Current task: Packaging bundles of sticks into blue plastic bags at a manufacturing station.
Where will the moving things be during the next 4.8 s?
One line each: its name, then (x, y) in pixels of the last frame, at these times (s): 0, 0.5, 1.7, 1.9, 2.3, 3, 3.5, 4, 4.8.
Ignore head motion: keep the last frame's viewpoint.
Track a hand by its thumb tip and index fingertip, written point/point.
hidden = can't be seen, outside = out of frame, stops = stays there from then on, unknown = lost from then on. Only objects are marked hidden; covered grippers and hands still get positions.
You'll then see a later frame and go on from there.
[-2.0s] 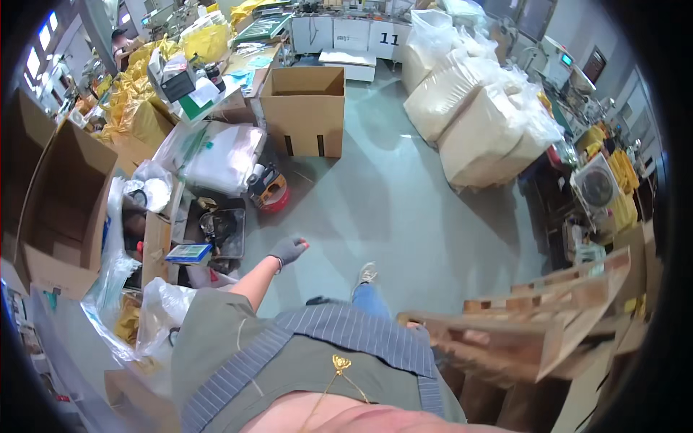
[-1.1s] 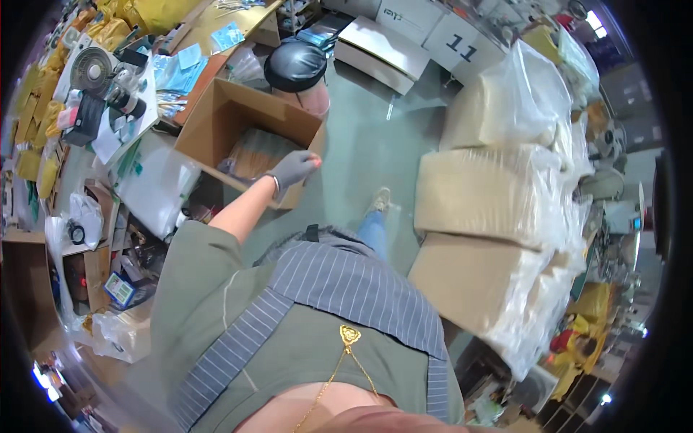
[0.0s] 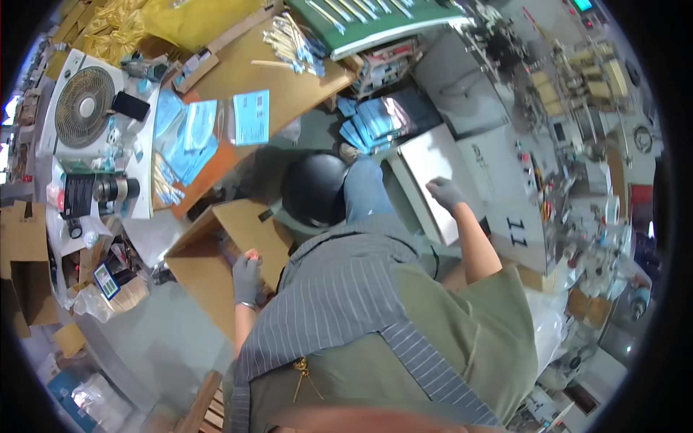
bundle of wrapped chopsticks: (292, 45) (292, 45) (278, 51) (273, 64) (267, 54) (266, 91) (293, 127) (285, 130) (289, 139)
blue plastic bag: (230, 120) (230, 120) (230, 120) (230, 120) (230, 120) (230, 120) (229, 132) (230, 125) (244, 102)
left hand: (257, 253)/(259, 248) (279, 119)/(280, 122) (271, 50)/(279, 55) (271, 55)/(276, 59) (277, 73)/(261, 54) (283, 94)/(283, 81) (268, 156)/(260, 149) (247, 132)/(245, 140) (264, 131)/(264, 122)
right hand: (429, 185)/(431, 185) (410, 0)/outside (279, 51)/(296, 44) (273, 55)/(272, 58) (274, 71)/(268, 42) (261, 80)/(259, 58) (291, 94)/(293, 97) (283, 102)/(282, 103) (257, 117)/(252, 117)

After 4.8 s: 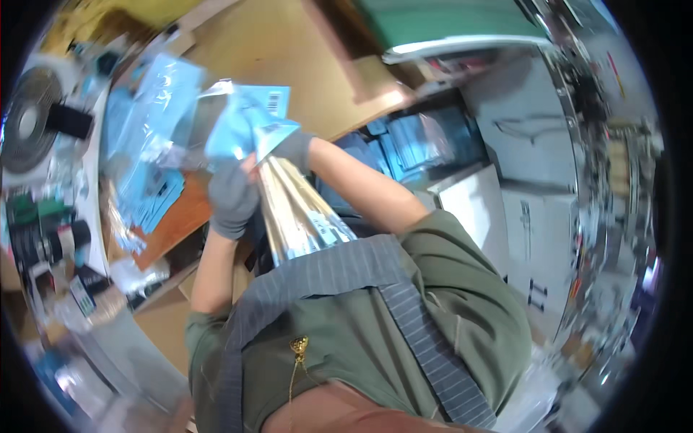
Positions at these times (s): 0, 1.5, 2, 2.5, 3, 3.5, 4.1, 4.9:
bundle of wrapped chopsticks: (298, 206) (198, 85) (207, 76) stops
blue plastic bag: (217, 121) (195, 100) (210, 87) stops
stack of blue plastic bags: (412, 146) (412, 146) (412, 146) (406, 148) (422, 150) (404, 142) (397, 150) (424, 138)
left hand: (254, 172)/(255, 155) (143, 144)/(127, 131) (442, 163)/(452, 143) (420, 120)/(408, 110) (425, 134)/(422, 130) (389, 119)/(382, 124) (387, 132)/(384, 132) (411, 125)/(411, 105)
right hand: (245, 142)/(237, 140) (210, 155)/(201, 151) (488, 183)/(479, 179) (422, 151)/(420, 166) (444, 150)/(446, 162) (433, 149)/(431, 156) (400, 169)/(399, 188) (413, 147)/(411, 167)

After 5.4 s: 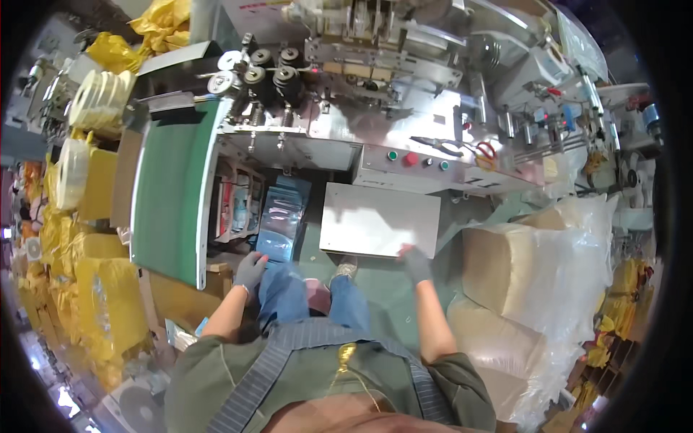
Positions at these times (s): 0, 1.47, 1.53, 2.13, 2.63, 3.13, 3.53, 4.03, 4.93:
left hand: (266, 256)/(261, 252) (336, 81)/(336, 79) (349, 81)/(350, 81) (283, 145)/(289, 150) (255, 347)/(254, 350) (253, 354)/(255, 353) (241, 352)/(244, 351) (288, 386)/(288, 387) (205, 347)/(213, 347)
right hand: (401, 250)/(399, 254) (395, 186)/(400, 161) (398, 192)/(404, 168) (399, 186)/(404, 162) (376, 267)/(380, 254) (316, 213)/(319, 201) (344, 249)/(346, 236) (263, 252)/(263, 243) (209, 342)/(212, 329)

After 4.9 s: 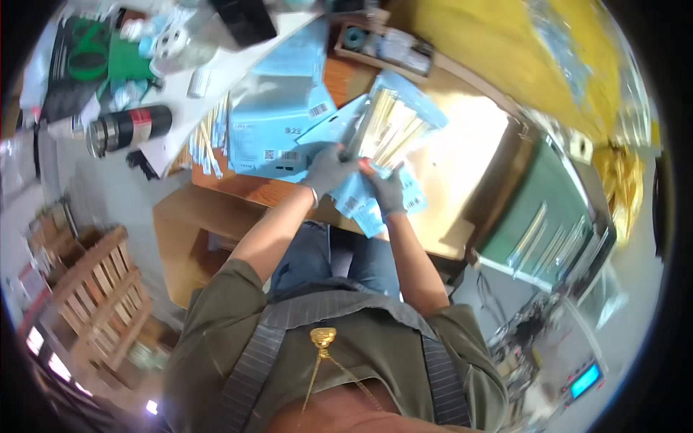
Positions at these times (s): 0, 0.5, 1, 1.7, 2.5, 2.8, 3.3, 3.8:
bundle of wrapped chopsticks: (388, 130) (378, 166) (197, 251) hidden hidden hidden hidden hidden
blue plastic bag: (381, 143) (370, 198) (206, 266) hidden hidden hidden hidden hidden
blue plastic bag: (407, 189) (407, 189) (407, 189) (374, 180) (384, 175) (390, 254) (397, 305) (407, 263)
left hand: (365, 165)/(348, 154) (362, 231)/(357, 189) (199, 265)/(208, 252) (212, 236)/(212, 220) (383, 209)/(386, 203) (362, 263)/(362, 256) (349, 314)/(333, 319) (401, 280)/(401, 261)
right hand: (369, 170)/(381, 163) (373, 227)/(377, 210) (280, 288)/(278, 256) (377, 226)/(401, 216) (411, 245)/(424, 235) (410, 251)/(427, 239) (420, 279)/(435, 281) (407, 267)/(409, 254)

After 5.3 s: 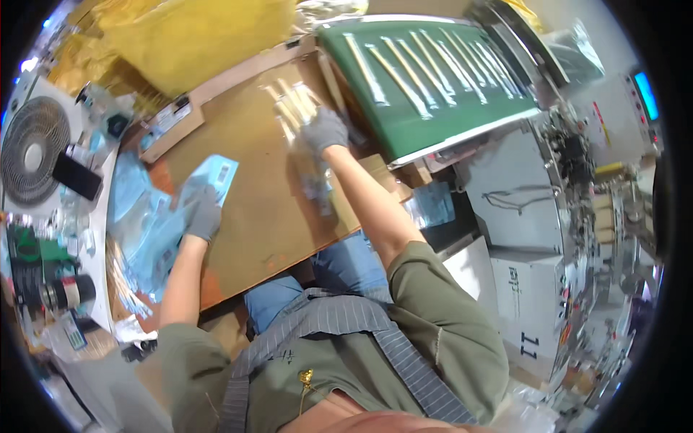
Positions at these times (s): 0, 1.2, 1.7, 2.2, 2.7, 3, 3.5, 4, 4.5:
blue plastic bag: (201, 195) (216, 203) stops
left hand: (211, 205)/(208, 196) (292, 156)/(270, 145) stops

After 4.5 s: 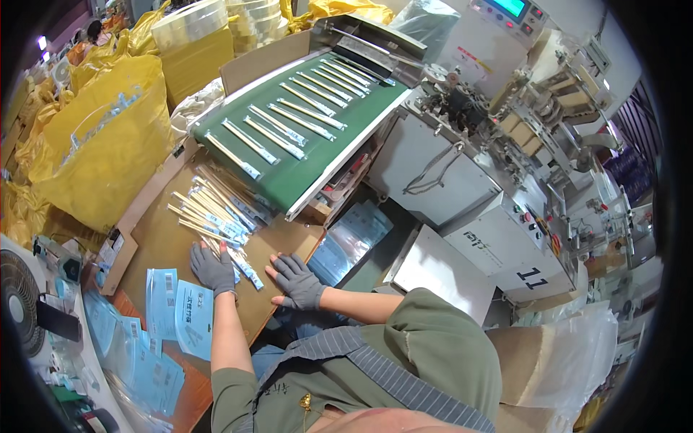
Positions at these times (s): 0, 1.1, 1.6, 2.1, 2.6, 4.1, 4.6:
bundle of wrapped chopsticks: (220, 214) (220, 214) (220, 214) (220, 214) (220, 214) (287, 309) (310, 316)
left hand: (222, 244)/(202, 242) (221, 242)/(204, 240) (208, 232)/(186, 233) (212, 236)/(195, 224) (216, 237)/(197, 229) (273, 300)/(272, 279) (203, 305)/(188, 304)
right hand: (275, 300)/(271, 267) (260, 298)/(248, 281) (281, 222)/(277, 206) (341, 96)/(361, 85) (309, 110)/(308, 100) (238, 277)/(224, 260) (271, 275)/(257, 277)

